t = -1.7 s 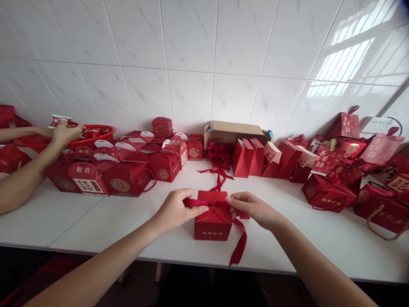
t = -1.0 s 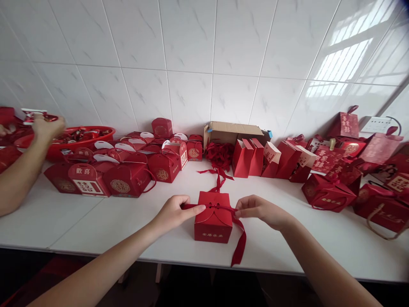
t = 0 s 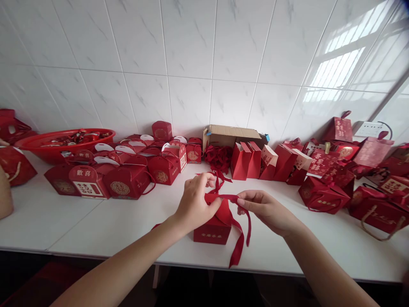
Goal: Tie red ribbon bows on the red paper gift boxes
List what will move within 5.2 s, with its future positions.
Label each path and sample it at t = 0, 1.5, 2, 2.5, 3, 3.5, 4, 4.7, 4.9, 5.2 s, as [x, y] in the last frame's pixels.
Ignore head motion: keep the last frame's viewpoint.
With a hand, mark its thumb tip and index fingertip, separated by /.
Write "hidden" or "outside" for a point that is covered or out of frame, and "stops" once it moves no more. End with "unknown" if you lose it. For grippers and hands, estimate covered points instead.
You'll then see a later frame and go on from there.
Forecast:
red satin bow ribbon: [224, 199] [213, 198] [220, 189] [217, 196] [216, 201] [216, 201] [220, 197] [219, 210] stops
left hand: [218, 197]/[216, 184] [209, 197]/[213, 201] [226, 174]/[226, 174] [213, 195]/[213, 199] [213, 202]/[214, 204] [213, 201]/[215, 201] [216, 202]/[217, 200] [214, 207]/[218, 206] stops
right hand: [239, 201]/[237, 208] [216, 204]/[211, 204] [219, 194]/[216, 209] [222, 194]/[230, 195] [218, 202]/[216, 201] [216, 204]/[215, 215] [224, 196]/[218, 209] [229, 208]/[219, 197] [225, 206]/[215, 203] [225, 205]/[215, 202]

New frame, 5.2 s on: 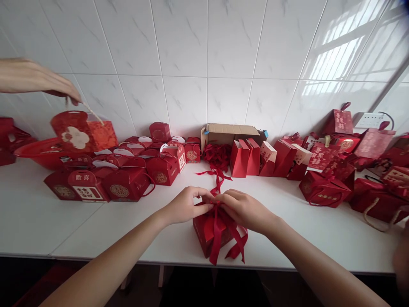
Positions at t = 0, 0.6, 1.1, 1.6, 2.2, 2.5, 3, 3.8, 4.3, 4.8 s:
left hand: [212, 206]/[217, 204] [207, 208]/[213, 209] [209, 212]/[205, 211] [212, 202]/[207, 203] [214, 203]/[205, 207] [220, 203]/[204, 204] [222, 205]/[203, 204] [220, 209]/[205, 208] [221, 211]/[201, 205] [220, 207]/[205, 207]
right hand: [223, 204]/[213, 201] [223, 213]/[209, 214] [224, 214]/[209, 216] [225, 215]/[212, 217] [224, 214]/[213, 218] [232, 203]/[226, 209] [236, 198]/[236, 206] [231, 199]/[227, 195] [226, 199]/[227, 200] [228, 201]/[227, 201]

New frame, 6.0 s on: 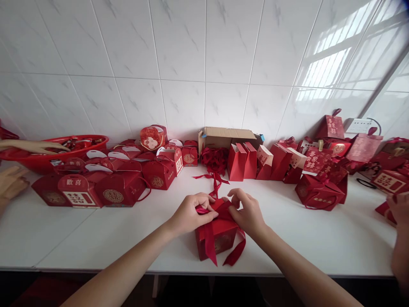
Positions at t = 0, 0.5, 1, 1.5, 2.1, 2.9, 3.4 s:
square red gift box: [216, 234] [202, 212] [197, 203] stops
red satin bow ribbon: [216, 211] [205, 198] [197, 192] stops
tangled red satin ribbon: [216, 186] [216, 186] [216, 186] [216, 186] [216, 186] [224, 179] [230, 174]
row of red paper gift bags: [264, 162] [264, 162] [264, 162] [267, 160] [275, 161] [287, 163] [300, 163]
left hand: [216, 214]/[199, 212] [204, 197]/[196, 196] [186, 178]/[186, 184] [189, 181]/[187, 186] [188, 184]/[184, 185] [189, 187]/[179, 186] [190, 188]/[179, 186]
right hand: [231, 203]/[229, 199] [222, 196]/[217, 189] unknown

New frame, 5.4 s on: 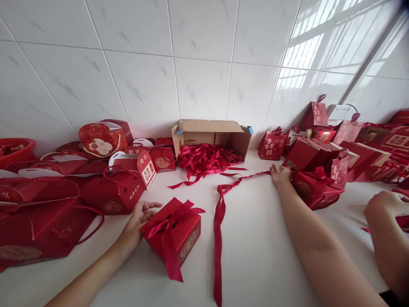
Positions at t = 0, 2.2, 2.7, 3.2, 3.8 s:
square red gift box: [173, 236] [173, 236] [173, 236] [173, 236] [175, 244]
red satin bow ribbon: [170, 223] [170, 223] [170, 223] [170, 223] [172, 233]
long red satin ribbon: [219, 226] hidden hidden [225, 216] [209, 257]
tangled red satin ribbon: [242, 180] hidden hidden [248, 182] [258, 174]
row of red paper gift bags: [326, 159] hidden hidden [344, 157] [344, 157]

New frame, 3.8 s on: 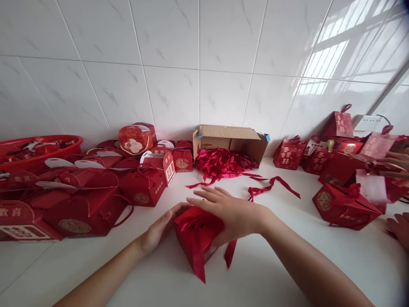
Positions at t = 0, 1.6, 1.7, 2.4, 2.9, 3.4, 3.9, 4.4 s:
square red gift box: [198, 235] [318, 175] stops
red satin bow ribbon: [195, 225] [320, 167] [320, 167] [320, 167] hidden hidden hidden hidden
long red satin ribbon: [231, 249] [231, 249] [244, 217] [192, 239] [244, 178] [286, 193] [314, 219] [360, 262]
tangled red satin ribbon: [272, 182] [272, 182] [272, 182] [241, 201] [206, 221] [186, 220] [182, 276] [182, 276]
red gift box with cord handle: [142, 187] [142, 187] [142, 187] [142, 187] [142, 187] [142, 187] [153, 185] [161, 188]
left hand: [173, 209]/[192, 206] [179, 207]/[192, 203] [179, 207]/[191, 203] [198, 248]/[204, 247] [187, 209]/[187, 222] [160, 195]/[149, 178] [158, 199]/[165, 195] [164, 194]/[159, 185]
right hand: [212, 260]/[185, 202] [259, 219]/[239, 203] [257, 218]/[240, 207] [196, 236]/[192, 237] [321, 129]/[317, 135] outside unknown

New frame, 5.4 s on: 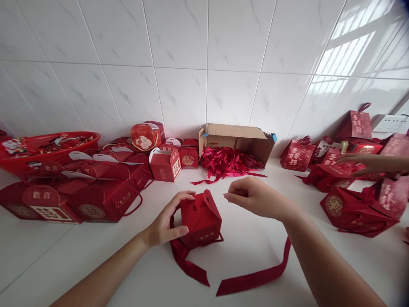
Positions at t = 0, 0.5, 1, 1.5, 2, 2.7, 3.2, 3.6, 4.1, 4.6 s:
long red satin ribbon: [281, 264] [275, 257] [271, 254] [271, 255] [268, 250] [239, 228] [244, 241] [247, 250] [246, 254] [245, 253]
red gift box with cord handle: [201, 220] [213, 222] [211, 222] [208, 227] [203, 229] [207, 225] [209, 223] [217, 227] [220, 230] [220, 231]
left hand: [188, 227]/[194, 200] [207, 213]/[214, 202] [215, 210]/[219, 208] [224, 203]/[223, 209] [219, 192]/[220, 198] [208, 220]/[195, 216] [211, 204]/[195, 215] [211, 204]/[195, 216] [216, 210]/[197, 222] [213, 212]/[194, 223]
right hand: [227, 196]/[243, 204] [230, 196]/[234, 204] [232, 198]/[226, 196] [226, 201]/[222, 199] [224, 198]/[219, 198] [251, 167]/[246, 169] unknown

